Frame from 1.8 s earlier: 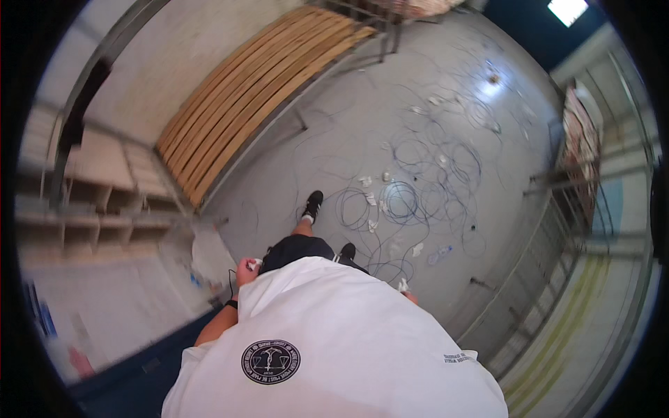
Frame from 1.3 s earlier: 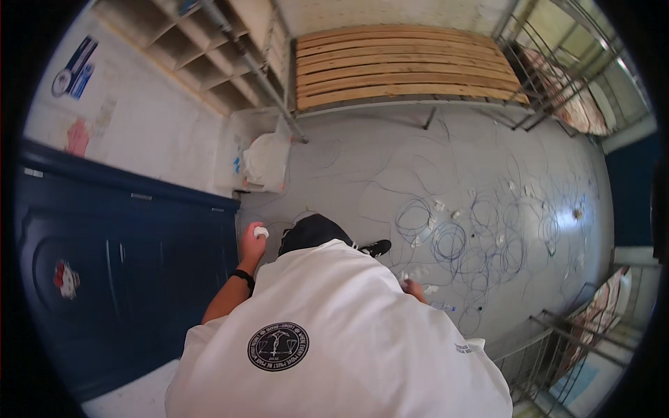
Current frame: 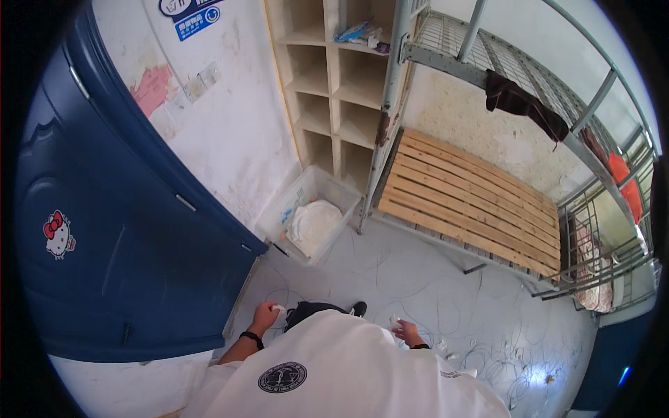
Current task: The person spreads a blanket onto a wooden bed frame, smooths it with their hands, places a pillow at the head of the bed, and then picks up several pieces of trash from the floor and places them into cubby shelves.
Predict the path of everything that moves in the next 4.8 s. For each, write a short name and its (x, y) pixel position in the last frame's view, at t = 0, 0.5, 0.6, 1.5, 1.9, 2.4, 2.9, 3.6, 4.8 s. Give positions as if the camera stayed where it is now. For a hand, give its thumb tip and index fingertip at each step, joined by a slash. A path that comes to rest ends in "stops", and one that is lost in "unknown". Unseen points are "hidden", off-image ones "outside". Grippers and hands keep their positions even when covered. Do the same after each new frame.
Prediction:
small crumpled white tissue: (279, 310) (313, 274) (319, 252) (388, 30) (389, 32) (389, 34) (389, 34) hidden hidden
crumpled white tissue: (395, 323) (411, 294) (415, 303) (443, 186) (443, 163) (447, 177) (403, 177) (385, 29) hidden
left hand: (277, 303)/(277, 299) (312, 273)/(315, 268) (316, 270)/(318, 268) (384, 27)/(388, 25) (397, 43)/(401, 39) (365, 52)/(364, 45) (396, 173)/(409, 166) (385, 28)/(381, 29) (411, 171)/(404, 176)
right hand: (399, 319)/(396, 318) (410, 296)/(410, 289) (409, 304)/(411, 296) (450, 186)/(453, 186) (451, 164)/(455, 162) (454, 184)/(456, 178) (412, 203)/(410, 175) (414, 167)/(415, 165) (399, 346)/(386, 346)

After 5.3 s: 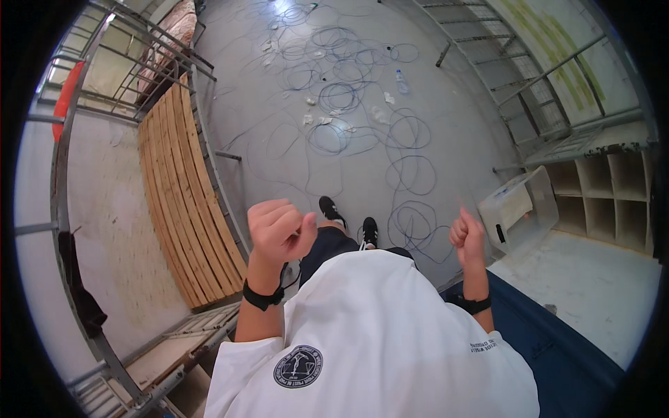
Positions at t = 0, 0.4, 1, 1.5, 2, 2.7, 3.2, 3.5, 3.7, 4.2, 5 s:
crumpled white tissue: (324, 121) (324, 121) (324, 121) (324, 121) (324, 121) (327, 125) (319, 114) (295, 134) (281, 149) (273, 126) (339, 240)
folded white tissue: (349, 130) (349, 130) (349, 130) (349, 130) (349, 130) (349, 128) (362, 108) (391, 80) (400, 94) (415, 116) hidden
left hand: (308, 206)/(286, 229) (267, 138)/(252, 156) (271, 80)/(258, 92) (291, 95)/(287, 108) (322, 119)/(319, 128) (332, 130)/(330, 128) (321, 119)/(319, 117) (297, 139)/(296, 137) (280, 151)/(283, 151) (270, 125)/(272, 123) (337, 240)/(333, 238)
right hand: (464, 207)/(469, 228) (424, 156)/(434, 178) (393, 91)/(403, 108) (374, 59)/(382, 67) (386, 109)/(387, 113) (353, 130)/(355, 130) (362, 116)/(363, 115) (391, 87)/(395, 87) (405, 93)/(409, 96) (419, 118)/(424, 121) (430, 123)/(434, 126)

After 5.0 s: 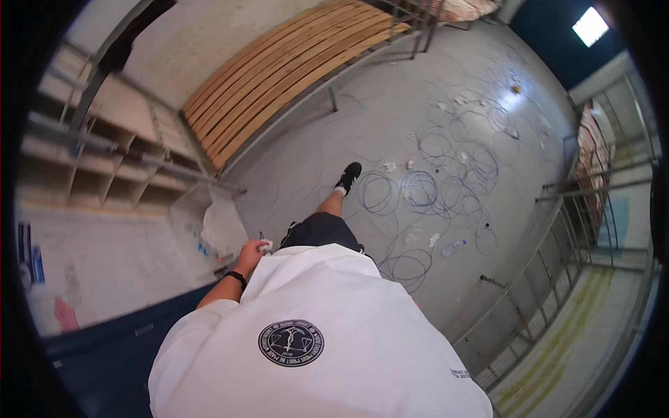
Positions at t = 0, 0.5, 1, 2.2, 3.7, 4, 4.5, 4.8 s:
crumpled white tissue: (266, 247) (233, 280) (223, 292) (129, 200) hidden hidden hidden hidden
left hand: (265, 245)/(266, 240) (234, 278)/(234, 278) (227, 289)/(228, 291) (133, 200)/(135, 197) (114, 145)/(116, 143) (179, 208)/(177, 211) (235, 197)/(234, 199) (269, 193)/(268, 195)
right hand: (404, 296)/(404, 300) (387, 280)/(389, 277) (368, 260)/(369, 264) (144, 187)/(144, 185) (188, 171)/(193, 170) (228, 236)/(235, 236) (272, 290)/(271, 291) (268, 318)/(267, 317)

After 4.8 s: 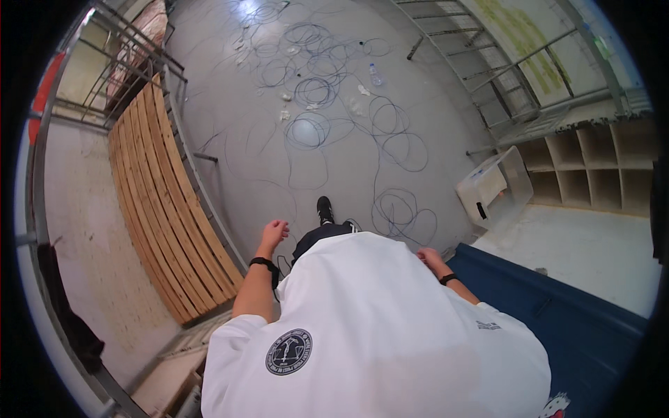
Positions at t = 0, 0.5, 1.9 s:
left hand: (285, 218)/(286, 220) (300, 218)/(301, 222) (313, 154)/(313, 159)
right hand: (418, 246)/(417, 249) (409, 237)/(406, 240) (404, 122)/(404, 127)

